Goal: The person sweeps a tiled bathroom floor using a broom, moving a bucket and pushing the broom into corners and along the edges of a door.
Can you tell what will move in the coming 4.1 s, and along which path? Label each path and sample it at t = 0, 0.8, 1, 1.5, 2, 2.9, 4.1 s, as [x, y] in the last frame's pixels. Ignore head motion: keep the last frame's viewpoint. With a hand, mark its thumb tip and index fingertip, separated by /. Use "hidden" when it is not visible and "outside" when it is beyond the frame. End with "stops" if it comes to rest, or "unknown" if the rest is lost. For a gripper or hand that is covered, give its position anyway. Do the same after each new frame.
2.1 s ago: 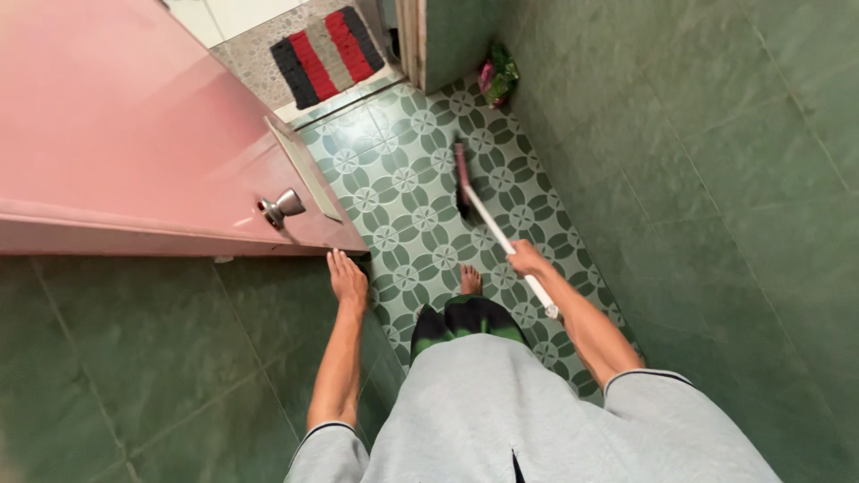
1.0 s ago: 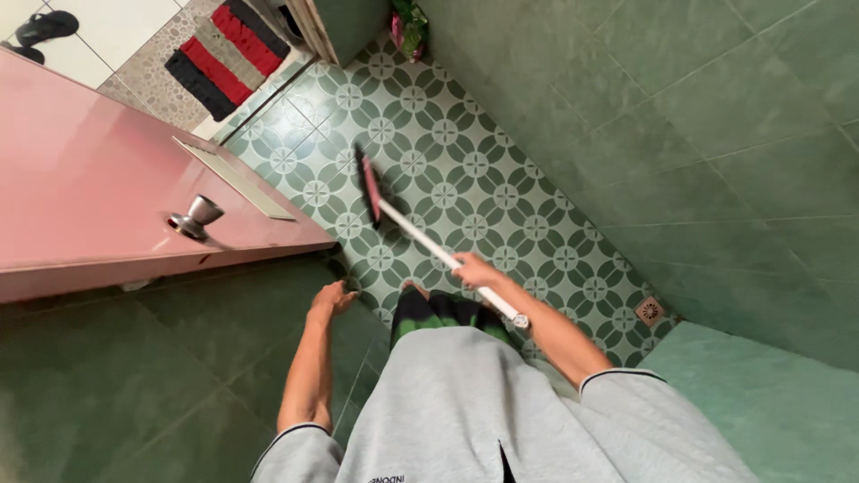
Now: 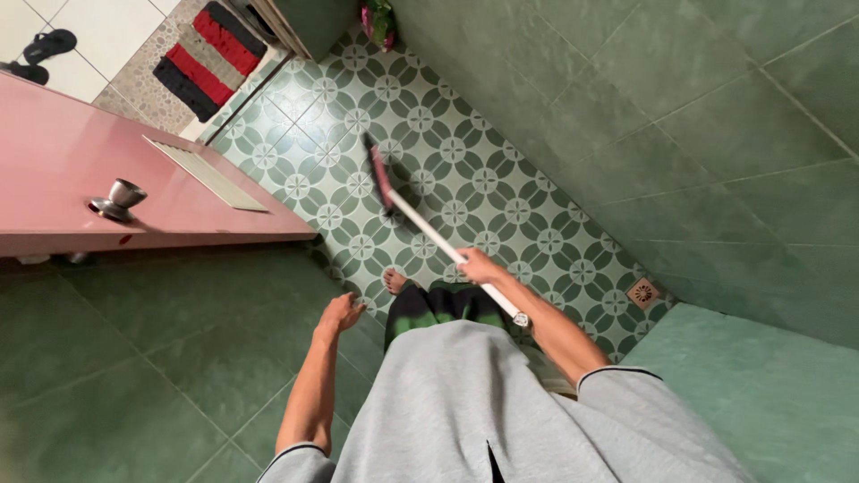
broom with white handle, pink head and black bristles: [423, 225] [513, 223] [530, 231] [607, 308] [545, 260] [467, 183] [436, 198]
left hand: [369, 302]/[360, 291] [414, 294]/[404, 279] [431, 278]/[426, 263] [456, 256]/[454, 240] [395, 226]/[395, 212] [344, 206]/[344, 195] [348, 225]/[346, 213]
right hand: [455, 266]/[448, 252] [527, 258]/[521, 251] [548, 287]/[544, 269] [587, 350]/[595, 345] [529, 282]/[534, 279] [459, 241]/[463, 222] [439, 247]/[439, 235]

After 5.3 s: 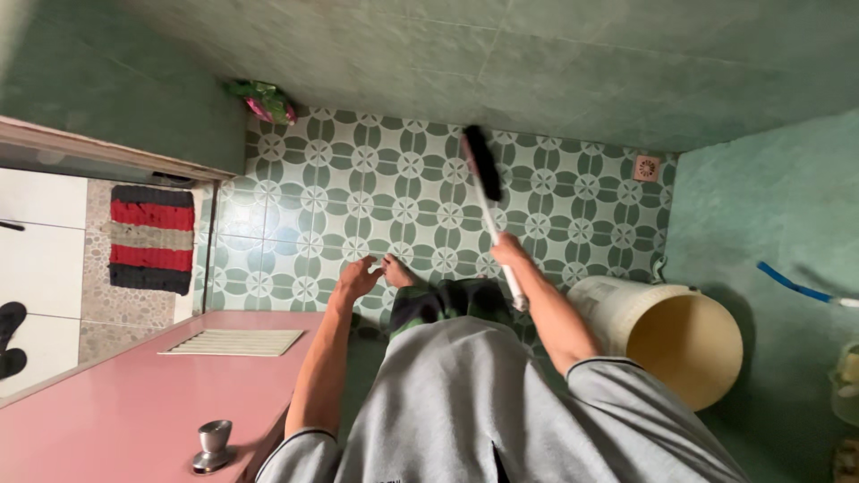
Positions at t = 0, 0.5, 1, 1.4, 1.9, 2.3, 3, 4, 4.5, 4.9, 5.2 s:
broom with white handle, pink head and black bristles: [489, 215] [388, 208] [514, 218] [599, 267] [510, 220] [498, 229] [634, 268] [453, 212] [564, 236] [496, 211] [389, 200]
left hand: [387, 268]/[377, 255] [344, 279]/[333, 268] [384, 257]/[381, 246] [424, 259]/[420, 243] [429, 281]/[422, 268] [434, 286]/[425, 273] [460, 279]/[450, 266] [383, 289]/[374, 287] [399, 255]/[393, 247] [353, 255]/[346, 249] [334, 265]/[328, 262]
right hand: [491, 245]/[490, 239] [415, 245]/[405, 232] [520, 270]/[522, 257] [590, 288]/[593, 287] [511, 264]/[512, 260] [526, 282]/[521, 267] [626, 292]/[627, 291] [476, 257]/[471, 244] [558, 271]/[563, 268] [498, 245]/[501, 239] [410, 237]/[410, 227]

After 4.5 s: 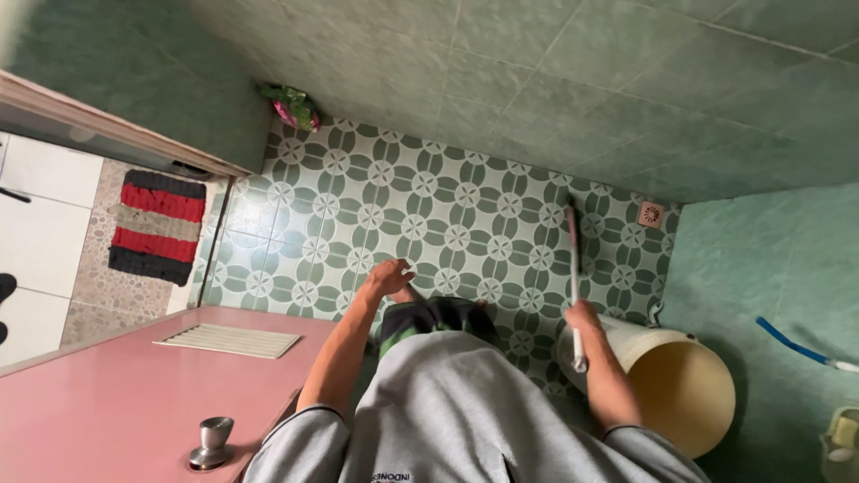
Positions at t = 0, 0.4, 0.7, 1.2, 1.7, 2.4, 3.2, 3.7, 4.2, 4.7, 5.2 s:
broom with white handle, pink head and black bristles: [574, 272] [513, 241] [412, 219] [402, 193] [349, 205] [335, 203] [326, 188] [339, 254] [328, 189] [362, 272] [351, 219]
left hand: [416, 273]/[410, 265] [371, 269]/[364, 262] [351, 276]/[344, 273] [337, 276]/[334, 277] [320, 282]/[314, 287] [311, 284]/[306, 286] [327, 274]/[326, 277] [363, 267]/[359, 274] [371, 281]/[369, 287] [384, 290]/[382, 294] [419, 323]/[417, 327]
right hand: [566, 306]/[571, 304] [512, 274]/[514, 269] [429, 257]/[428, 247] [420, 234]/[419, 220] [387, 241]/[381, 232] [371, 233]/[368, 230] [383, 200]/[374, 199] [375, 245]/[372, 247] [364, 186]/[356, 187] [392, 252]/[386, 256] [385, 212]/[381, 214]

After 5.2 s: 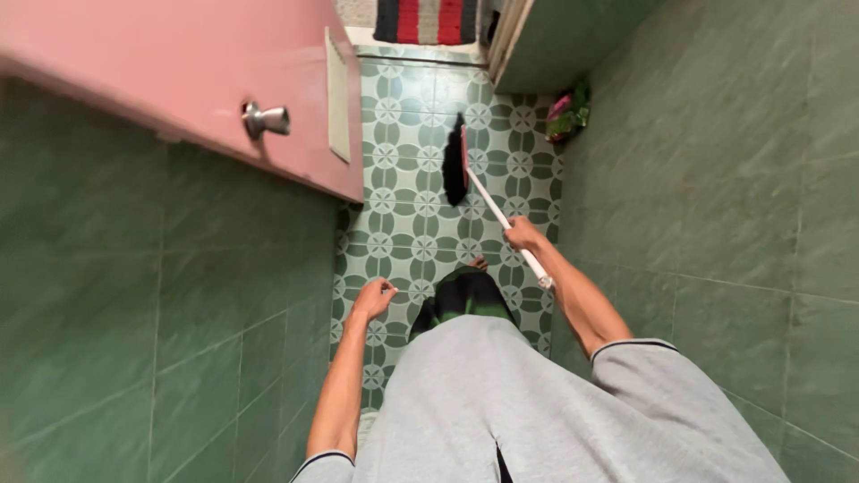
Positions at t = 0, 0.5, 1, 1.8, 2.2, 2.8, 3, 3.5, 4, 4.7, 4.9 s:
broom with white handle, pink head and black bristles: [489, 200] [403, 303] [461, 263] [433, 320] [483, 237] [460, 260] [453, 293] [507, 194] [456, 253] [484, 231] [510, 200]
left hand: [400, 286]/[394, 283] [384, 338]/[379, 336] [385, 371]/[379, 368] [423, 358]/[417, 358] [442, 345]/[435, 346] [449, 331]/[443, 332] [450, 331]/[443, 332] [452, 327]/[444, 329] [453, 323]/[448, 323] [456, 332]/[451, 332] [457, 320]/[449, 319]
right hand: [501, 232]/[497, 227] [441, 326]/[431, 319] [486, 289]/[478, 283] [469, 330]/[458, 324] [514, 256]/[507, 255] [507, 279]/[496, 271] [499, 300]/[485, 292] [533, 212]/[525, 210] [508, 267]/[496, 262] [522, 240]/[511, 236] [544, 217]/[532, 214]

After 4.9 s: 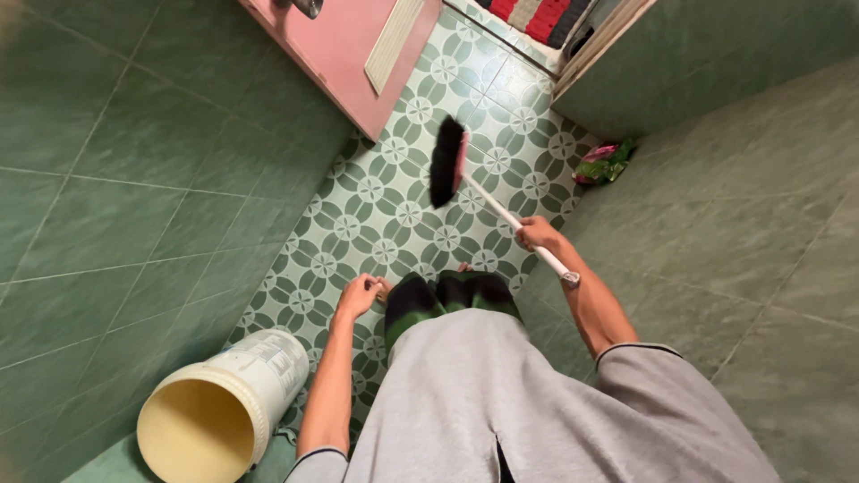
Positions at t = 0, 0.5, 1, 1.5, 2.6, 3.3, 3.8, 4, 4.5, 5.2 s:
broom with white handle, pink head and black bristles: [491, 201] [419, 230] [415, 260] [426, 251] [390, 316] [338, 424] [367, 304] [380, 272] [359, 374] [380, 281]
left hand: [383, 282]/[377, 278] [381, 279]/[376, 278] [363, 324]/[360, 324] [346, 368]/[342, 368] [330, 459]/[330, 457] [347, 474]/[346, 473] [375, 441]/[374, 442] [385, 421]/[383, 423] [392, 427]/[390, 429] [382, 418]/[382, 420]
right hand: [512, 234]/[504, 226] [463, 267]/[454, 258] [449, 280]/[442, 272] [456, 289]/[456, 274] [416, 339]/[415, 325] [371, 423]/[363, 415] [403, 308]/[397, 298] [416, 282]/[407, 271] [394, 360]/[384, 358] [414, 267]/[420, 269]

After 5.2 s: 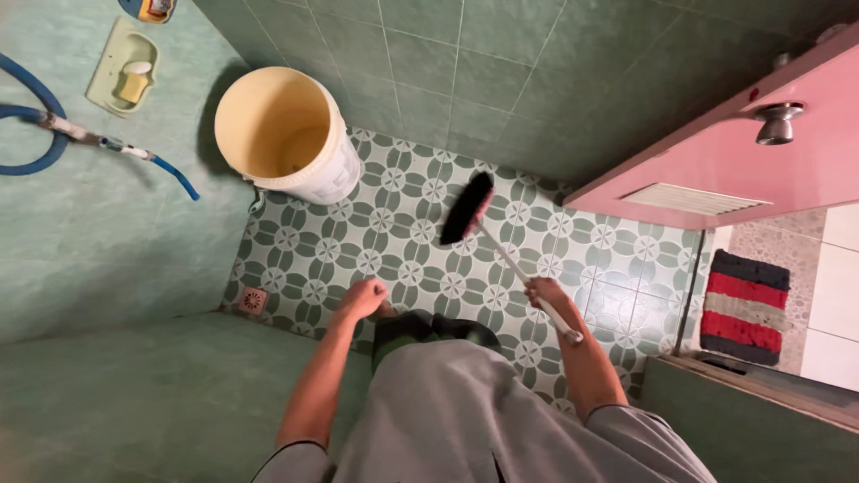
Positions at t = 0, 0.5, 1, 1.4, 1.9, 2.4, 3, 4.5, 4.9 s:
broom with white handle, pink head and black bristles: [501, 251] [436, 231] [393, 197] [460, 224] [371, 197] [449, 201] [573, 275] [615, 302] [485, 241]
left hand: [389, 291]/[383, 291] [365, 266]/[361, 265] [304, 253]/[299, 256] [328, 241]/[326, 242] [320, 239]/[317, 238] [344, 245]/[340, 245] [433, 241]/[427, 238] [446, 254]/[441, 252] [392, 241]/[388, 239]
right hand: [525, 278]/[526, 284] [449, 266]/[450, 258] [412, 213]/[408, 217] [471, 252]/[469, 255] [394, 223]/[388, 233] [466, 221]/[464, 231] [563, 305]/[561, 308] [598, 334]/[597, 329] [486, 284]/[483, 282]

